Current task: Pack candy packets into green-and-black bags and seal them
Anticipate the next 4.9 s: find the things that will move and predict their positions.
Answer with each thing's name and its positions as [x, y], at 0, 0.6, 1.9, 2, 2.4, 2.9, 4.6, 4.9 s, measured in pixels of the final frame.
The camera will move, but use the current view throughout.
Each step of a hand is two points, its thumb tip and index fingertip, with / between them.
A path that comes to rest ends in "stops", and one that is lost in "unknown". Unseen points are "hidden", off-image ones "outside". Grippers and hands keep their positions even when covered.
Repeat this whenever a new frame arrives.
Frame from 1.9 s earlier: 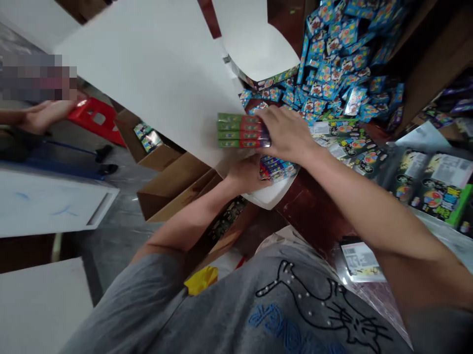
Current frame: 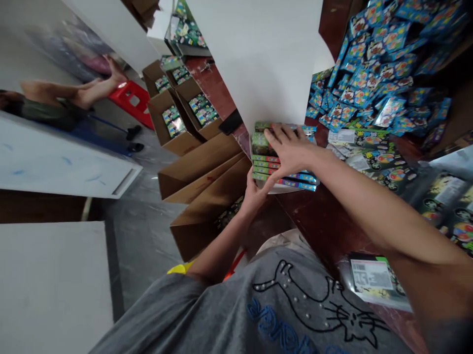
white display box with lid: [277, 108] [275, 110] [287, 125] stops
green-and-black bag: hidden hidden [417, 282] [402, 289] [428, 308] outside outside outside
right hand: [267, 178]/[265, 130] [272, 161]/[267, 136] [338, 285]/[379, 260] [348, 314]/[365, 289] [375, 332]/[367, 317] [462, 344]/[436, 333] outside outside

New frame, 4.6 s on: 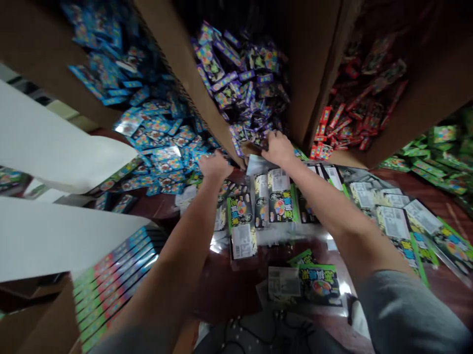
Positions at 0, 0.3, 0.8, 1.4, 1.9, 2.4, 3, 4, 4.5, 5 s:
green-and-black bag: [241, 226] [241, 226] [241, 226] [241, 226] [241, 226] [241, 226] [241, 226] [252, 300] [251, 335] [270, 343]
blue candy packet: hidden [269, 225] [293, 277] [293, 277] [293, 277] [293, 277] [294, 288] [282, 281] [301, 268] [302, 308]
purple candy packet: hidden [304, 226] [331, 287] [331, 287] [331, 287] [331, 287] [331, 287] [307, 296] [312, 294] [318, 328]
red candy packet: hidden hidden hidden hidden [365, 272] [395, 293] [364, 313] stops
green candy packet: hidden hidden hidden outside [419, 313] [396, 303] [375, 293] [401, 307] stops
white sticker sheet: [393, 329] [393, 329] [393, 329] [393, 329] [393, 329] [394, 328] outside stops
left hand: [229, 167]/[220, 156] [268, 227]/[260, 205] [327, 195]/[320, 182] [329, 150]/[317, 143] [353, 234]/[357, 235] [371, 284]/[374, 263] [297, 323]/[306, 257] [246, 247]/[266, 236] [245, 272]/[259, 247] [266, 309]/[263, 258]
right hand: [264, 151]/[269, 139] [303, 239]/[303, 220] [432, 195]/[461, 188] outside [430, 309]/[400, 291] [430, 343]/[413, 304] [353, 306]/[368, 258] [296, 324]/[296, 264] [298, 289]/[301, 254] [300, 328]/[294, 285]

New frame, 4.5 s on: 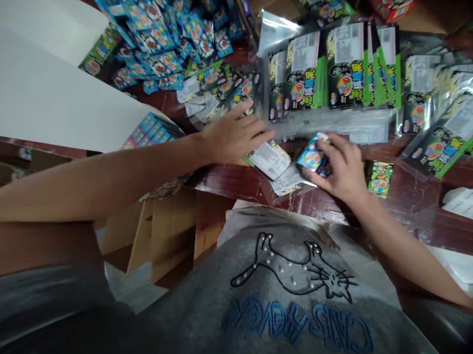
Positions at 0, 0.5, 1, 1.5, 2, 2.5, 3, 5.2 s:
green-and-black bag: [265, 157] [279, 174] [284, 175] [293, 178] [309, 184] [292, 183] [273, 189] [362, 193]
blue candy packet: [313, 152] [308, 182] hidden hidden hidden hidden hidden hidden
purple candy packet: [322, 165] [323, 187] [315, 181] [308, 184] [323, 177] [311, 176] hidden hidden
red candy packet: [378, 166] [378, 166] [378, 166] [379, 175] [359, 180] [340, 189] [318, 181] [372, 173]
left hand: [254, 158]/[269, 138] [273, 192]/[272, 153] [281, 196]/[279, 157] [283, 195]/[282, 163] [296, 185]/[289, 168] [293, 173]/[286, 175] [286, 178]/[279, 182] [332, 187]/[328, 157]
right hand: [306, 172]/[315, 141] [302, 198]/[303, 167] [316, 200]/[314, 166] [340, 208]/[357, 156] [334, 207]/[342, 158] [317, 213]/[325, 165] [305, 209]/[301, 169] unknown

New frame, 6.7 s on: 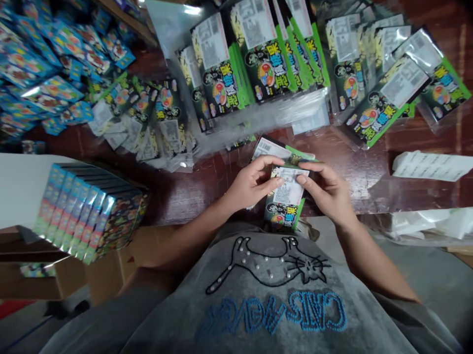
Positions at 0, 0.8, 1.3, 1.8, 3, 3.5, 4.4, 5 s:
green-and-black bag: [285, 198] [295, 204] [306, 207] [328, 219] [329, 220] [305, 163] [271, 205] [268, 210]
left hand: [283, 182]/[281, 165] [302, 175]/[299, 173] [328, 182]/[319, 180] [370, 200]/[367, 200] [350, 206]/[344, 195] [268, 174]/[251, 128] [260, 202]/[258, 180] [261, 189]/[260, 189]
right hand: [300, 180]/[301, 166] [320, 177]/[318, 177] [342, 188]/[335, 186] [446, 160]/[453, 144] [357, 202]/[371, 173] [359, 199]/[413, 165] unknown

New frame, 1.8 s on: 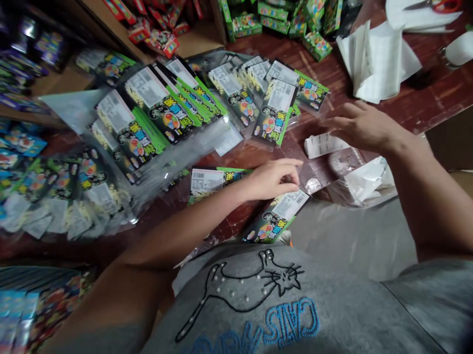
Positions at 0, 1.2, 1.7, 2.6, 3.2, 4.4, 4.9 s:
green-and-black bag: [276, 216] [273, 217] [224, 178] [222, 225] [214, 232] [210, 239] [123, 253]
left hand: [295, 186]/[293, 187] [276, 198]/[270, 191] [179, 202]/[152, 171] [199, 229]/[193, 209] [190, 217]/[193, 216] [186, 237]/[178, 224] [148, 239]/[155, 228]
right hand: [325, 137]/[325, 124] [281, 193]/[275, 166] [274, 190]/[290, 151] unknown

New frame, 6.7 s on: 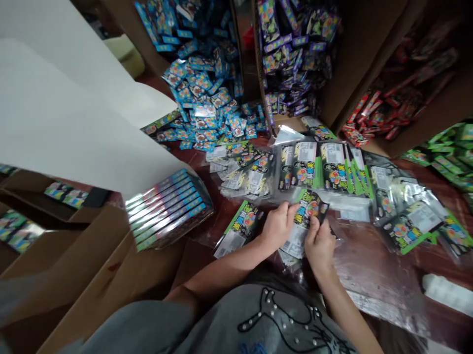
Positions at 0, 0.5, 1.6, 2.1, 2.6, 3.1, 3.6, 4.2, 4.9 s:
green-and-black bag: [303, 222] [284, 213] stops
blue candy packet: hidden hidden [337, 236] [336, 239] [336, 239] [344, 258] [354, 284] [341, 274] [333, 269]
purple candy packets: hidden [311, 119] [361, 240] [365, 240] stops
red candy packet: hidden hidden hidden hidden [409, 177] [372, 293] [368, 295] [360, 285] [368, 286]
left hand: [297, 209]/[294, 215] [244, 136]/[234, 120] [329, 268]/[341, 241] [362, 149]/[360, 139] [407, 165]/[403, 163] [352, 277]/[363, 254] [334, 281]/[373, 266] [329, 294]/[343, 266] [323, 278]/[340, 253]
right hand: [312, 218]/[307, 222] [313, 123]/[318, 112] [367, 243]/[360, 234] [468, 168]/outside outside [388, 284]/[402, 256] [353, 307]/[380, 274] [346, 298]/[370, 269] [401, 297]/[409, 260]

